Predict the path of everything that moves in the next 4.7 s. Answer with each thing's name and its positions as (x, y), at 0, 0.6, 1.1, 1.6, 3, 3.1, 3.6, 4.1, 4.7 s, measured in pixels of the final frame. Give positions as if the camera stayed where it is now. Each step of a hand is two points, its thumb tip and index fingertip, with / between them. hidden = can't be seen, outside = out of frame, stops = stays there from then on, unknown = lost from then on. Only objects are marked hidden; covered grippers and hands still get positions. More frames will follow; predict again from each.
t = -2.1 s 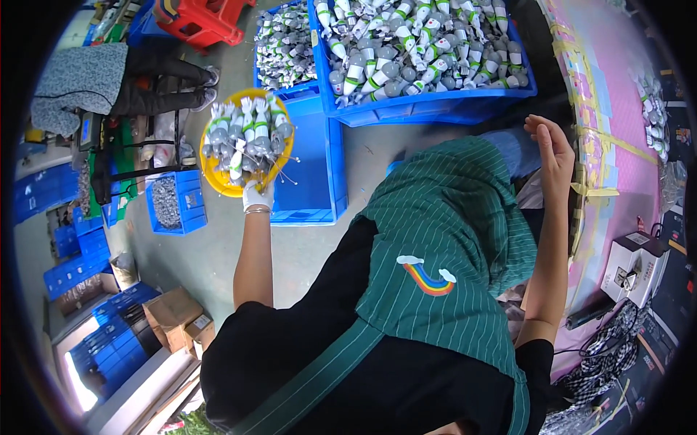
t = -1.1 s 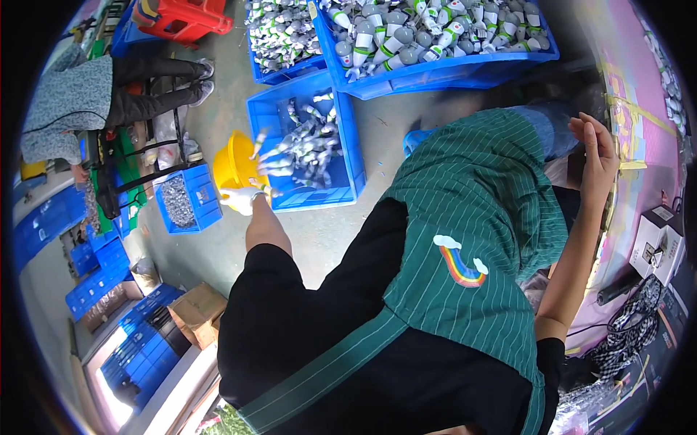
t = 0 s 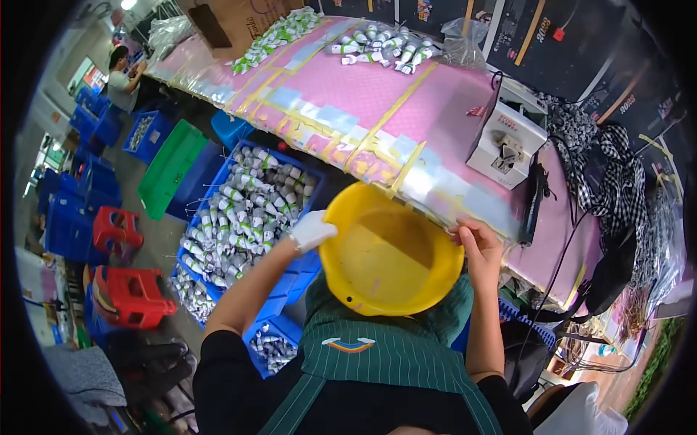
bunch of white and green toy arms: hidden hidden (244, 186) (245, 186) (220, 178) (213, 176) (182, 151) (332, 51) (403, 86)
left hand: (335, 231)/(338, 226) (369, 221)/(371, 216) (242, 194)/(230, 206) (242, 187)/(236, 193) (226, 198)/(220, 190) (221, 197)/(214, 189) (189, 163)/(184, 153) (305, 18)/(311, 17) (320, 104)/(309, 95)
right hand: (461, 229)/(457, 221) (295, 188)/(295, 173) (251, 190)/(266, 170) (247, 177)/(272, 173) (233, 194)/(239, 170) (228, 193)/(233, 169) (199, 160)/(202, 139) (328, 18)/(333, 15) (329, 85)/(331, 65)

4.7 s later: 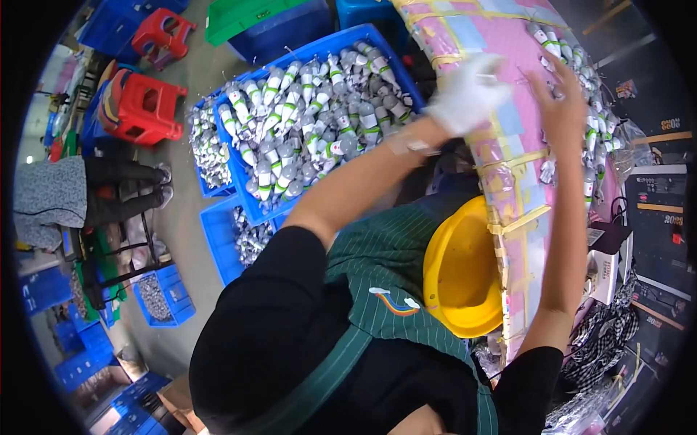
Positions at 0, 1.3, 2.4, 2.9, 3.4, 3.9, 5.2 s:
bunch of white and green toy arms: hidden (297, 87) (321, 76) (298, 59) outside (575, 84) (574, 110)
left hand: (512, 92)/(503, 66) (293, 94)/(291, 81) (316, 103)/(316, 77) (306, 82)/(297, 55) (336, 11)/outside (595, 73)/(586, 51) (285, 190)/(249, 171)
right hand: (531, 81)/(548, 65) (302, 104)/(330, 98) (315, 102)/(341, 86) (304, 83)/(328, 51) (332, 12)/outside (585, 67)/(597, 65) (318, 188)/(346, 165)

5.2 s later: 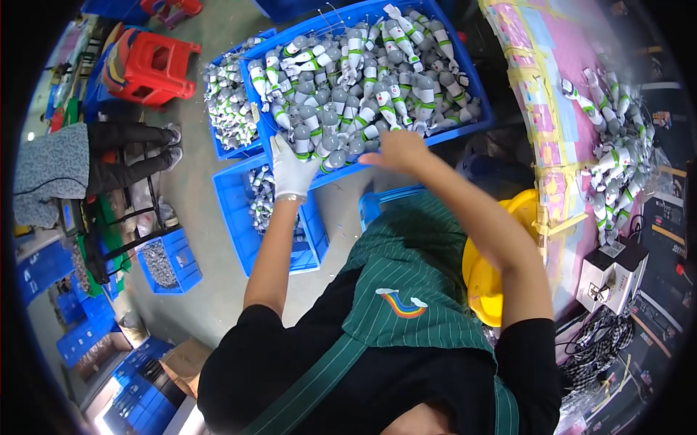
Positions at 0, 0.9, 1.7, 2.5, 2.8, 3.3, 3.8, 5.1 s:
bunch of white and green toy arms: (327, 130) (327, 116) (335, 110) (349, 103) (354, 87) (356, 64) (549, 31) (616, 186)
left hand: (318, 159)/(280, 136) (323, 136)/(300, 125) (329, 133)/(321, 116) (345, 128)/(332, 102) (347, 117)/(333, 90) (358, 100)/(329, 68) (540, 84)/(514, 9) (568, 215)/(572, 196)
right hand: (361, 162)/(389, 139) (336, 123)/(387, 113) (344, 111)/(367, 111) (353, 112)/(362, 106) (358, 97)/(364, 88) (367, 71)/(372, 61) (556, 52)/(548, 34) (579, 310)/(580, 316)

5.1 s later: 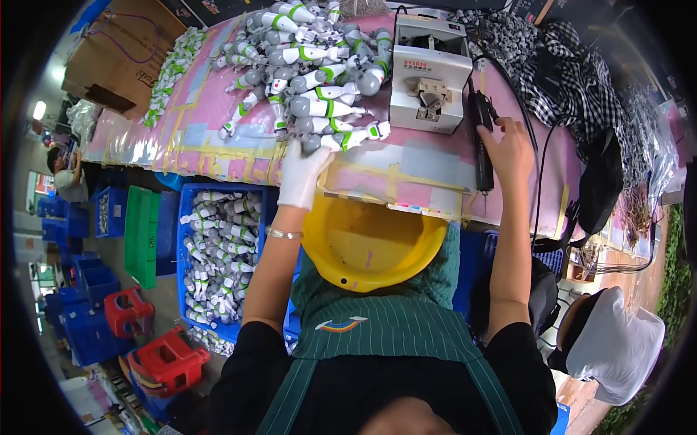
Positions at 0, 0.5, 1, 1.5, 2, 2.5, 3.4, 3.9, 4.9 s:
black electric screwdriver: (482, 139) (485, 137) (490, 131) (509, 136) (425, 48) (438, 68) (465, 107) (458, 139) (434, 54)
white and green toy arm: (343, 140) (348, 170) (348, 170) (348, 170) (353, 178) (357, 191) (406, 177) (403, 178) (374, 206)
white and green toy arm: (325, 108) (325, 108) (325, 108) (325, 108) (325, 108) (344, 165) (384, 147) (384, 147) (389, 150)
left hand: (331, 150)/(323, 137) (289, 172)/(239, 155) (370, 308)/(377, 289) (388, 306)/(398, 289) (349, 192)/(350, 170) (347, 202)/(346, 180) (400, 196)/(408, 171) (415, 195)/(404, 181) (385, 166)/(387, 142)
right hand: (483, 125)/(497, 120) (475, 146)/(498, 124) (479, 140)/(501, 124) (499, 139)/(503, 127) (468, 21)/(474, 15) (455, 44)/(463, 43) (437, 114)/(446, 97) (426, 142)/(443, 124) (469, 37)/(476, 36)

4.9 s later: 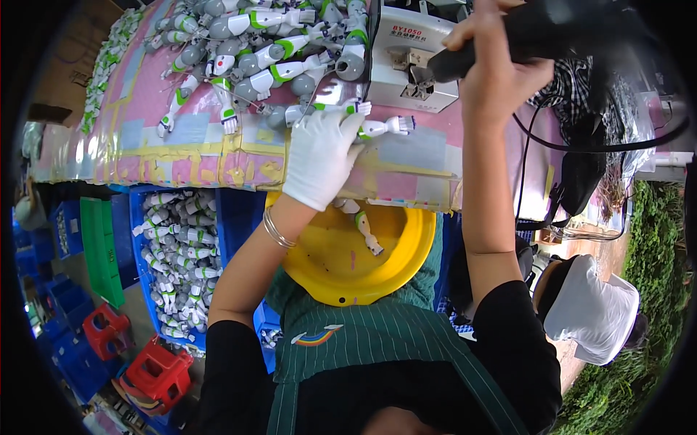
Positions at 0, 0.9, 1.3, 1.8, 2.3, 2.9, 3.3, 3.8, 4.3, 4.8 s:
black electric screwdriver: (523, 38) (480, 99) (473, 113) (472, 108) (516, 27) (501, 81) (481, 101) (456, 136) (472, 108) (540, 80)
white and green toy arm: (362, 129) (377, 158) (375, 158) (372, 158) (359, 209) stops
white and green toy arm: (318, 110) (318, 110) (318, 110) (318, 110) (318, 128) (380, 172) (378, 168) (372, 174) (380, 163) (361, 224)
left hand: (356, 148)/(359, 120) (379, 173)/(373, 149) (380, 173)/(372, 151) (380, 171)/(372, 148) (305, 138)/(308, 116) (374, 188)/(375, 163) (373, 185)/(373, 157) (370, 191)/(369, 162) (374, 182)/(373, 151) (348, 153)/(336, 133)
right hand: (498, 7)/(503, 6) (424, 91)/(432, 75) (418, 107)/(429, 89) (420, 95)/(433, 92) outside (455, 70)/(459, 54) (428, 95)/(439, 76) (386, 144)/(414, 114) (413, 102)/(427, 100) (502, 50)/(509, 36)

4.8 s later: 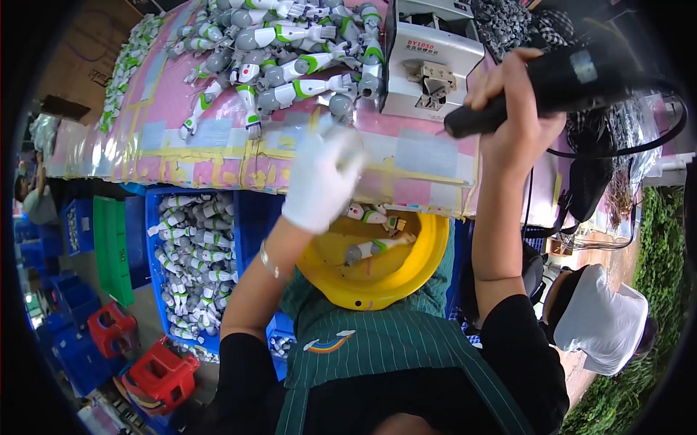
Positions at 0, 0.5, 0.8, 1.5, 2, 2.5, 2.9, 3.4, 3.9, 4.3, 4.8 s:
black electric screwdriver: (539, 87) (480, 37) (494, 81) (481, 117) (474, 124) (472, 112) (537, 63) (497, 54) (479, 43) (476, 88) (474, 104)
white and green toy arm: (302, 90) (330, 123) (370, 168) (390, 170) (391, 172) (388, 167) (365, 242) stops
white and green toy arm: (371, 60) (371, 60) (371, 60) (371, 60) (371, 60) (371, 60) (371, 60) (338, 131) (389, 168) stops
left hand: (365, 160)/(354, 142) (313, 150)/(321, 120) (361, 182)/(364, 161) (386, 185)/(385, 162) (389, 182)/(383, 163) (389, 182)/(379, 166) (353, 110)/(347, 99) (326, 157)/(327, 119) (385, 185)/(384, 160) stops
right hand: (504, 62)/(510, 48) (445, 11)/(454, 29) (455, 66)/(460, 57) (424, 114)/(437, 97) (422, 119)/(434, 103) (425, 100)/(432, 96) (508, 33)/(512, 24) (457, 44)/(466, 41) (455, 11)/(465, 19) (434, 76)/(444, 63) (419, 106)/(428, 93)

